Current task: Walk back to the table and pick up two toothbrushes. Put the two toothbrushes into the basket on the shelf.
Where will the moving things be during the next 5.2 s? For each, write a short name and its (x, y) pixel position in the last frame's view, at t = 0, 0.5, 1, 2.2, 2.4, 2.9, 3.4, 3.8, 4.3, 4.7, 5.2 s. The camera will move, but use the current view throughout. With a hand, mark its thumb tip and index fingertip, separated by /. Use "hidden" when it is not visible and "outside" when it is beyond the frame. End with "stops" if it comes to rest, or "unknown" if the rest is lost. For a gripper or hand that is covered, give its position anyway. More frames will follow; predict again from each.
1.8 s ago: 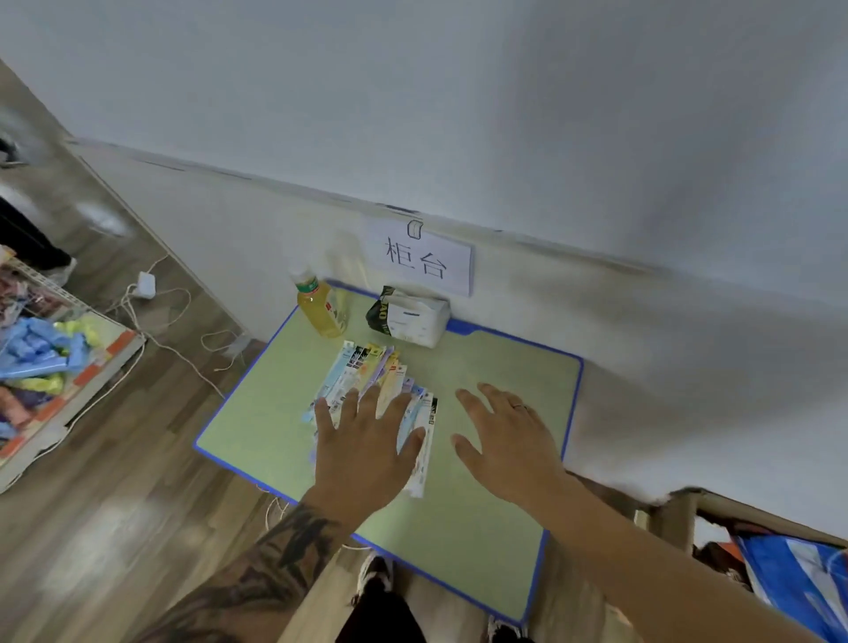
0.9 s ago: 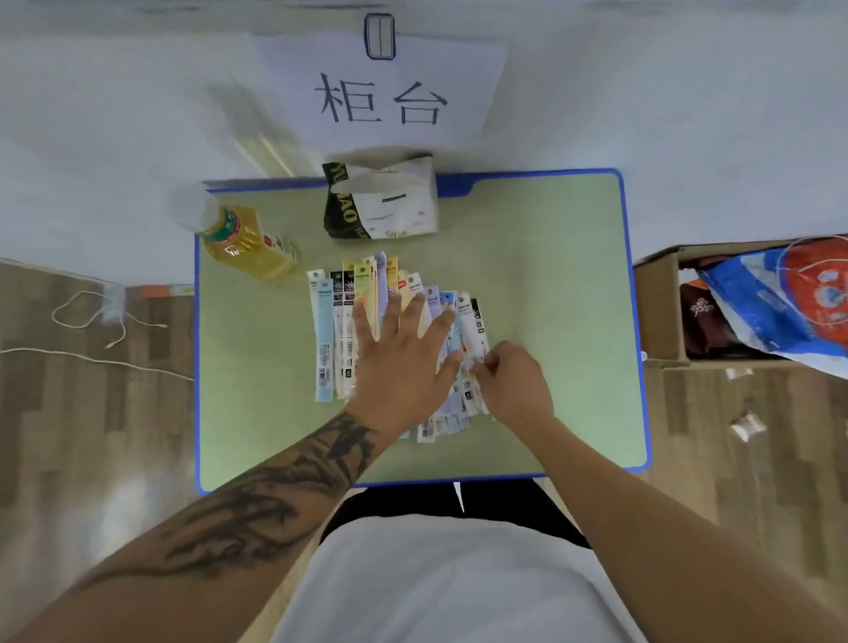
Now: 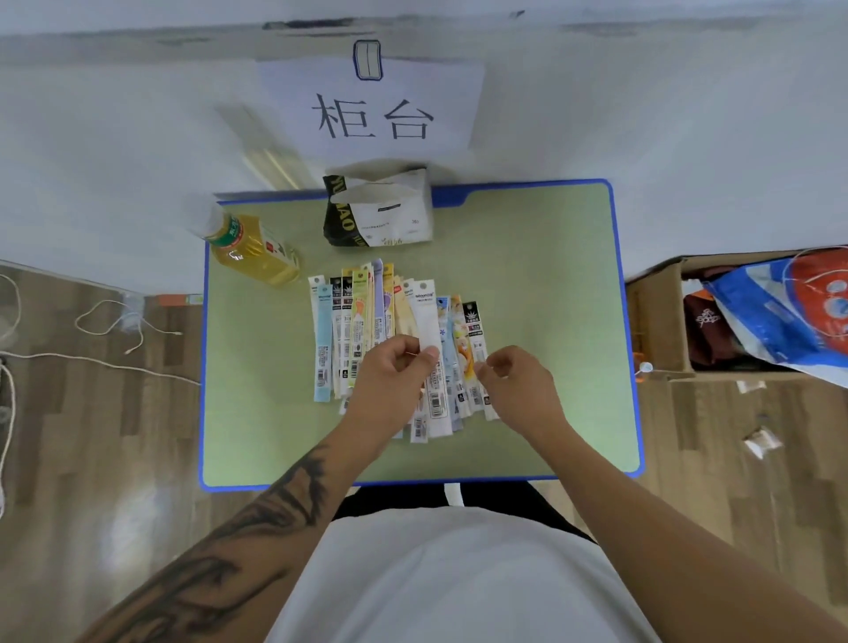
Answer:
white toothbrush packet: (432, 355) (439, 371) (483, 372) outside outside outside outside hidden hidden hidden hidden
black-topped toothbrush packet: (480, 353) (483, 351) (543, 372) outside outside outside outside hidden hidden hidden hidden
left hand: (430, 348)/(431, 364) (440, 362)/(436, 380) (481, 375)/(487, 376) outside outside outside outside unknown
right hand: (479, 360)/(488, 362) (500, 366)/(503, 370) (540, 374)/(550, 382) outside outside outside outside unknown

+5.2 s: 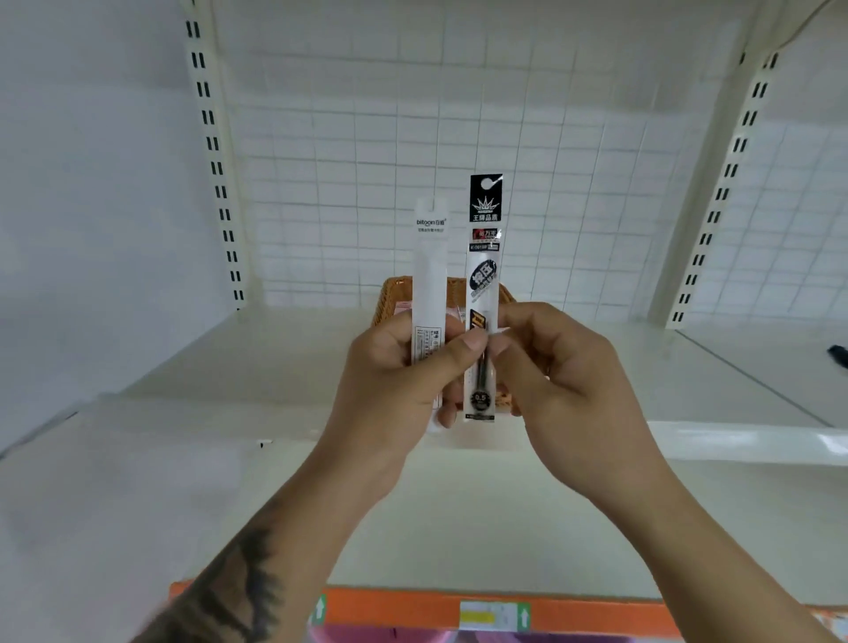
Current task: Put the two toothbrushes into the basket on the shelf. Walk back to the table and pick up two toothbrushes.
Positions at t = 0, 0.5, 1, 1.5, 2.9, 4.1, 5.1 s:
white toothbrush packet: (429, 312) (408, 266) (404, 276) (452, 260) (468, 331) hidden hidden
black-topped toothbrush packet: (484, 297) (505, 329) (499, 331) (499, 331) (499, 331) hidden hidden
left hand: (477, 337)/(471, 347) (429, 274)/(440, 290) (398, 253)/(442, 295) (440, 262)/(468, 277) (429, 431)/(413, 362) unknown
right hand: (497, 336)/(474, 325) (517, 320)/(496, 320) (491, 288)/(475, 285) (454, 288)/(451, 273) (466, 390)/(482, 348) unknown

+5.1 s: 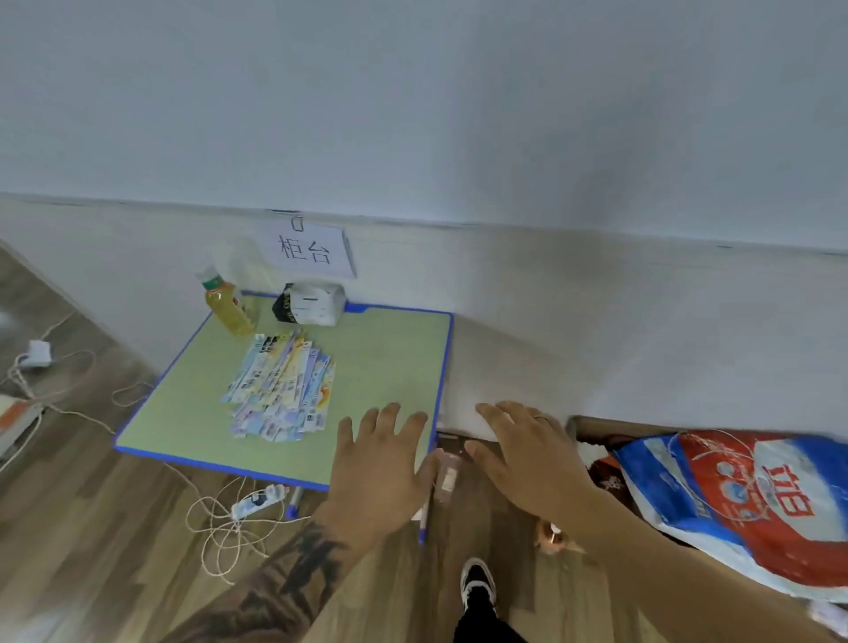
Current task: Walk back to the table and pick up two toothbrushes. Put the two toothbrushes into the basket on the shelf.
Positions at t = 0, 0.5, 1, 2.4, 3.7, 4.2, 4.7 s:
pale yellow toothbrush packet with red logo: hidden hidden hidden (247, 370) (373, 594) outside outside
white toothbrush packet: hidden hidden hidden (293, 365) (400, 627) outside outside
left hand: (440, 445)/(425, 408) (365, 391)/(349, 387) (298, 367)/(299, 358) (251, 368)/(254, 376) (369, 600)/(376, 613) outside outside
right hand: (470, 438)/(478, 404) (400, 391)/(406, 373) (320, 390)/(330, 396) (281, 376)/(289, 383) outside outside outside

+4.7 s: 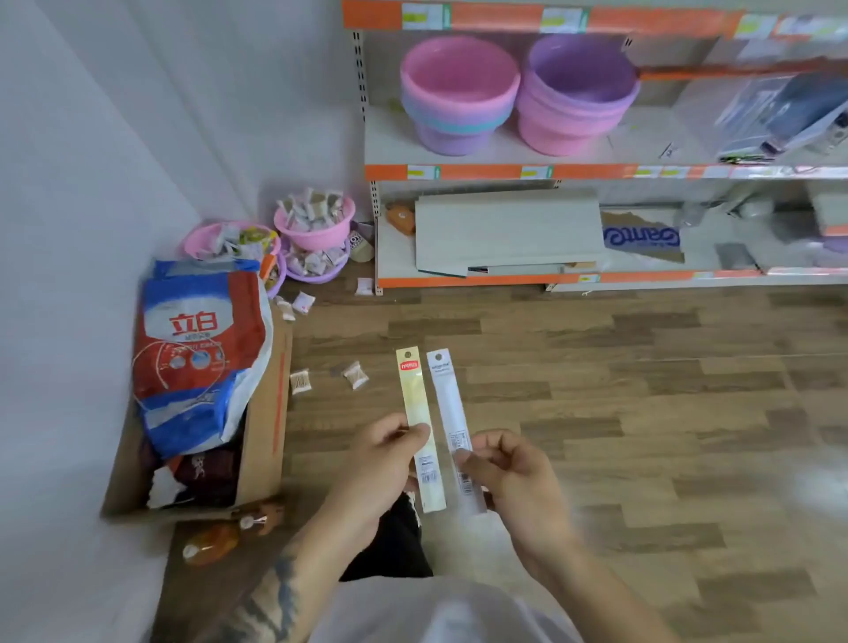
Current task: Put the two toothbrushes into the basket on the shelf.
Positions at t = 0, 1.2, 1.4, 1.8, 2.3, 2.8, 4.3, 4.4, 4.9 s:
pale yellow toothbrush packet with red logo: (420, 428) outside outside outside outside outside outside stops
white toothbrush packet: (454, 428) outside outside outside outside outside hidden hidden outside
left hand: (425, 429)/(440, 428) outside outside outside outside outside outside outside outside
right hand: (459, 454)/(464, 454) outside outside outside outside outside outside outside outside

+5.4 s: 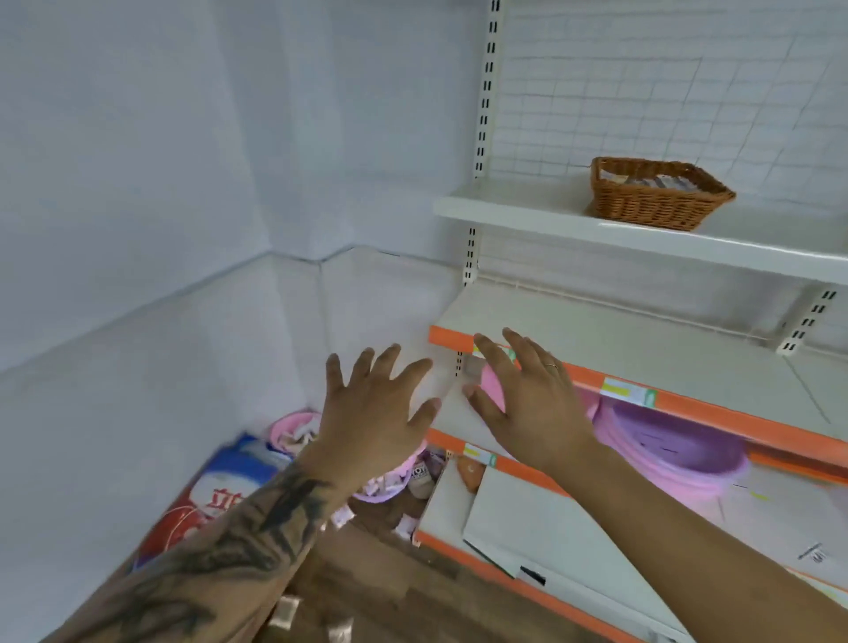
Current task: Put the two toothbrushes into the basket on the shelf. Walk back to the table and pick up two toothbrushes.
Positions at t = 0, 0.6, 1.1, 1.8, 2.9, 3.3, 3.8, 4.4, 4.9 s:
left hand: (435, 397)/(426, 353) outside/(61, 609) outside unknown
right hand: (471, 386)/(482, 347) outside/(188, 575) outside unknown

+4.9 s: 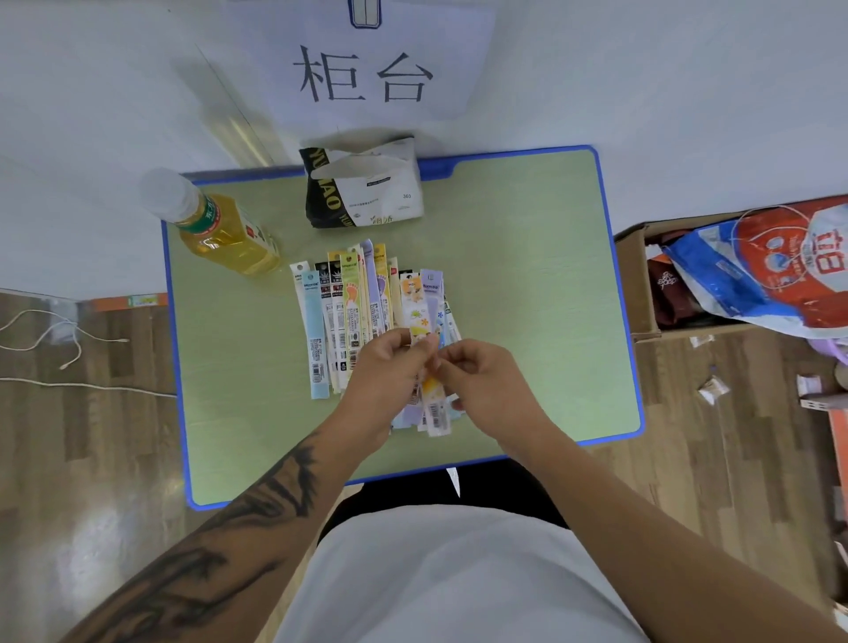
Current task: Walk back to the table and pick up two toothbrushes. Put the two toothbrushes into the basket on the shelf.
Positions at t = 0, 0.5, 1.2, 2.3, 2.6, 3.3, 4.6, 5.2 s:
lavender toothbrush packet: (432, 325) (427, 369) (560, 435) outside outside outside hidden hidden
orange cartoon toothbrush packet: (425, 351) (414, 385) (646, 509) outside outside outside hidden hidden
black-topped toothbrush packet: (452, 327) (453, 346) (734, 517) outside outside outside hidden hidden
left hand: (433, 334)/(436, 355) (423, 362)/(421, 364) (592, 442)/(590, 440) outside outside outside unknown
right hand: (432, 357)/(432, 370) (460, 349)/(473, 355) (620, 450)/(638, 441) outside outside outside unknown

